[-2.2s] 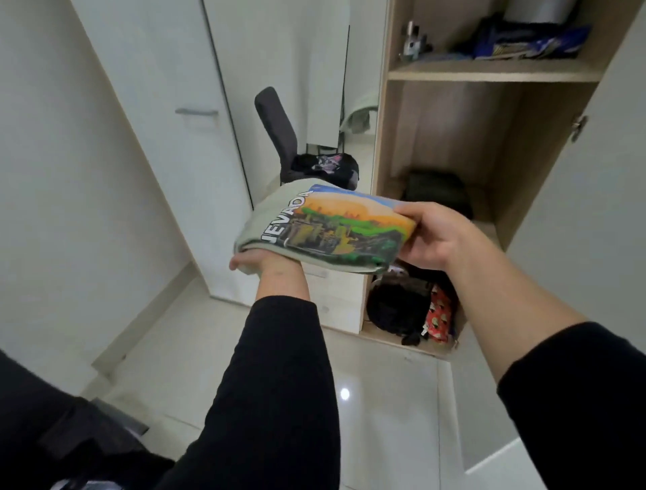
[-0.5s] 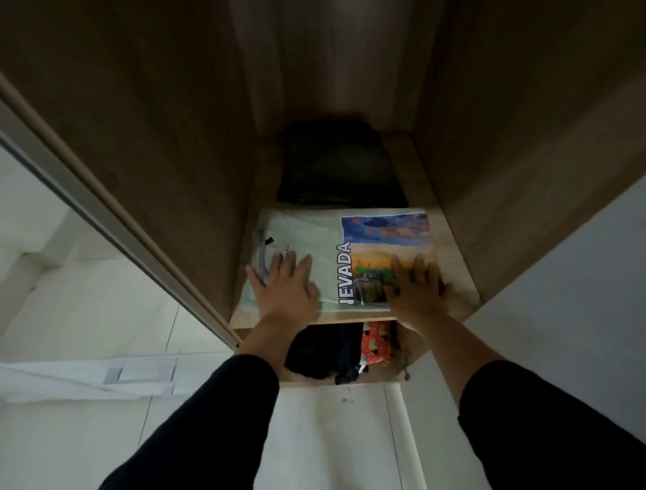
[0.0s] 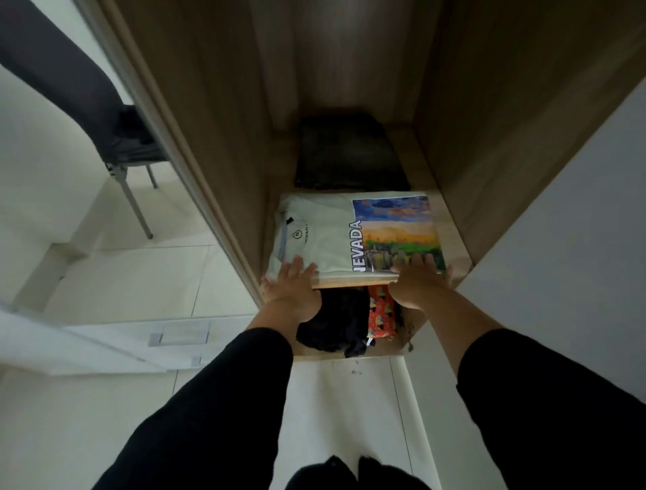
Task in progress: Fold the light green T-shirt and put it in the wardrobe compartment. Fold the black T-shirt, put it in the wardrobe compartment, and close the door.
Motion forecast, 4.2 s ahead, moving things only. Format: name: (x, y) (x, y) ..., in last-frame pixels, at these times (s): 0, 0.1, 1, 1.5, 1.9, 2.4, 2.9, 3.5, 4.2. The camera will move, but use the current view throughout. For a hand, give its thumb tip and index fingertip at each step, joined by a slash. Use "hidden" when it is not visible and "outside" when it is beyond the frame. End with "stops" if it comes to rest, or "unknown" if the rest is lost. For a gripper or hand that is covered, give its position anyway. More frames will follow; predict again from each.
left hand: (315, 288)/(312, 259) (309, 302)/(305, 274) unknown
right hand: (399, 286)/(395, 260) (393, 299)/(390, 273) outside unknown

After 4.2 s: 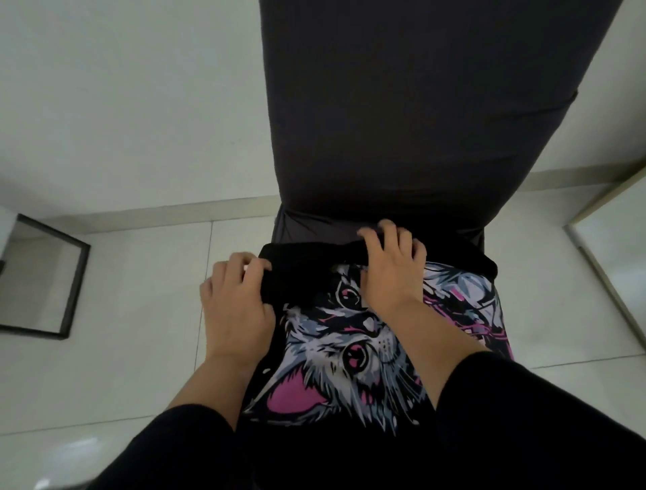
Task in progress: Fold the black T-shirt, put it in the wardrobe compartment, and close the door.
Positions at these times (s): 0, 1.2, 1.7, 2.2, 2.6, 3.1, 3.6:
black T-shirt with cat print: (368, 364) (347, 409) (343, 406) (348, 382) (337, 372) (361, 378) (402, 379)
left hand: (252, 308)/(265, 272) (216, 350)/(221, 350) (205, 352)/(208, 358) (217, 286)/(226, 292) (180, 253)/(188, 267) (311, 285)/(298, 268) (431, 289)/(426, 272)
right hand: (366, 270)/(363, 228) (327, 311)/(329, 323) (328, 337)/(334, 312) (308, 280)/(310, 280) (302, 264)/(304, 264) (403, 277)/(384, 259) (512, 287)/(505, 267)

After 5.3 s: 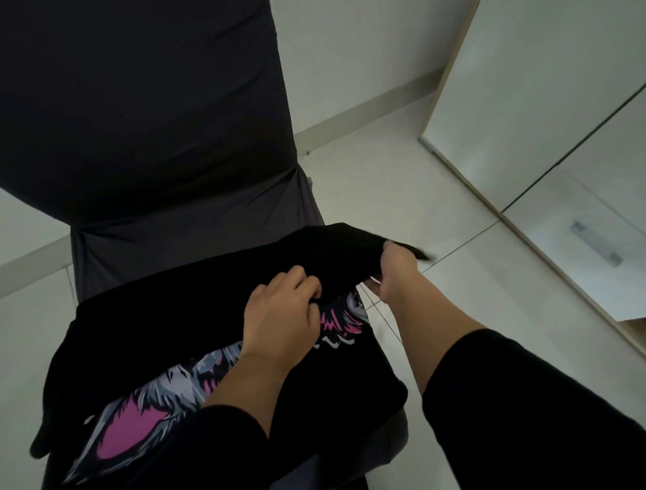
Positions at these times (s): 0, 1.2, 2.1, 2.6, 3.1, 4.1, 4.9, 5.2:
black T-shirt with cat print: (227, 359) (239, 344) (200, 359) (187, 358) (201, 352) (214, 349) (198, 393) (208, 374)
left hand: (307, 302)/(312, 303) (237, 241)/(230, 233) (280, 306)/(270, 294) (258, 288)/(265, 282) (267, 285)/(270, 284) (288, 306)/(288, 289) (82, 414)/(95, 381) outside/(127, 455)
right hand: (379, 249)/(376, 251) (334, 208)/(327, 196) (298, 303)/(304, 281) (263, 292)/(268, 288) (299, 298)/(312, 300) (349, 276)/(351, 292) (172, 341)/(175, 313) (230, 415)/(212, 386)

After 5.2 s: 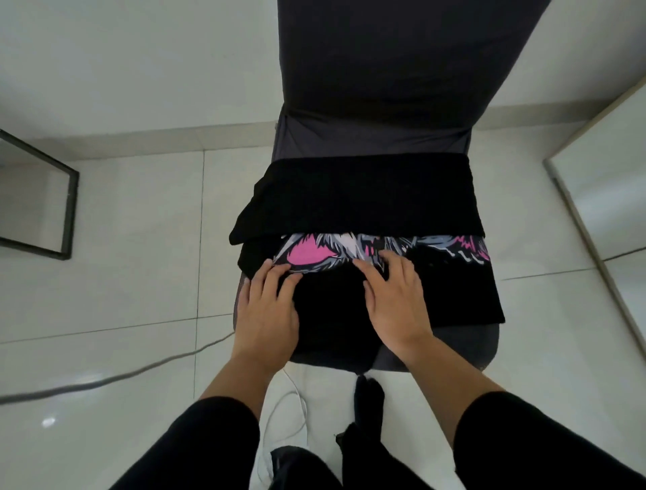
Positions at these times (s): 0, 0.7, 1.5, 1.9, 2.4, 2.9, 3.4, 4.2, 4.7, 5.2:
black T-shirt with cat print: (363, 251) (364, 264) (349, 233) (352, 230) (358, 225) (362, 223) (364, 222) (371, 230) (361, 216) (355, 206)
left hand: (285, 307)/(296, 276) (272, 329)/(277, 324) (246, 205)/(261, 212) (286, 230)/(279, 201) (285, 194)/(277, 193) (285, 163)/(288, 158) (271, 267)/(291, 238) (446, 247)/(438, 245) (421, 186)/(411, 180) (417, 191)/(410, 196)
right hand: (368, 285)/(362, 261) (386, 305)/(375, 296) (354, 208)/(337, 202) (347, 208)/(350, 196) (359, 178)/(375, 188) (361, 166)/(371, 166) (370, 244)/(358, 235) (529, 288)/(521, 276) (497, 189)/(492, 176) (466, 207)/(469, 181)

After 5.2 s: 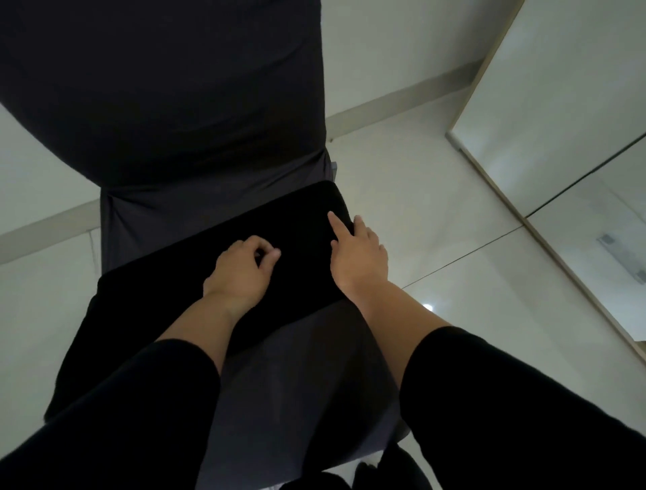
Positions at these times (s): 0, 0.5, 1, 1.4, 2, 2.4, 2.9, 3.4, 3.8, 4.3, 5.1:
black T-shirt with cat print: (202, 288) (207, 300) (197, 296) (186, 310) (201, 298) (192, 300) (188, 303) (179, 322) (168, 341) (203, 317) (220, 307)
left hand: (272, 245)/(272, 249) (128, 318)/(118, 306) (105, 328)/(91, 334) (25, 309)/(36, 301) (48, 340)/(50, 336) (58, 328)/(56, 332) (51, 401)/(57, 394) (19, 436)/(75, 438) (39, 474)/(27, 442) (52, 389)/(69, 380) (62, 354)/(63, 351)
right hand: (337, 241)/(333, 210) (227, 281)/(217, 271) (190, 299)/(230, 311) (156, 264)/(145, 275) (151, 279)/(150, 271) (172, 312)/(162, 301) (166, 359)/(155, 330) (112, 414)/(90, 394) (85, 458)/(72, 430) (160, 333)/(179, 299) (169, 297)/(205, 272)

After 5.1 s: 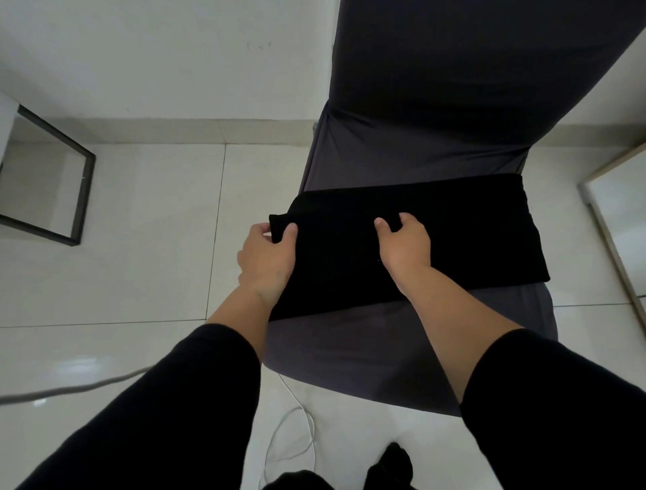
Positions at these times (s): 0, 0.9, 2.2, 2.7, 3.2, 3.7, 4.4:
black T-shirt with cat print: (409, 242) (407, 243) (359, 279) (415, 263) (384, 272) (398, 268) (388, 266)
left hand: (286, 223)/(274, 223) (267, 268)/(270, 282) (165, 287)/(214, 272) (314, 247)/(303, 236) (461, 258)/(466, 247) (507, 227)/(498, 219) (467, 322)/(461, 300)
right hand: (382, 215)/(403, 209) (293, 304)/(304, 237) (190, 295)/(193, 271) (337, 224)/(295, 240) (514, 266)/(493, 239) (559, 223)/(552, 207) (557, 281)/(557, 270)

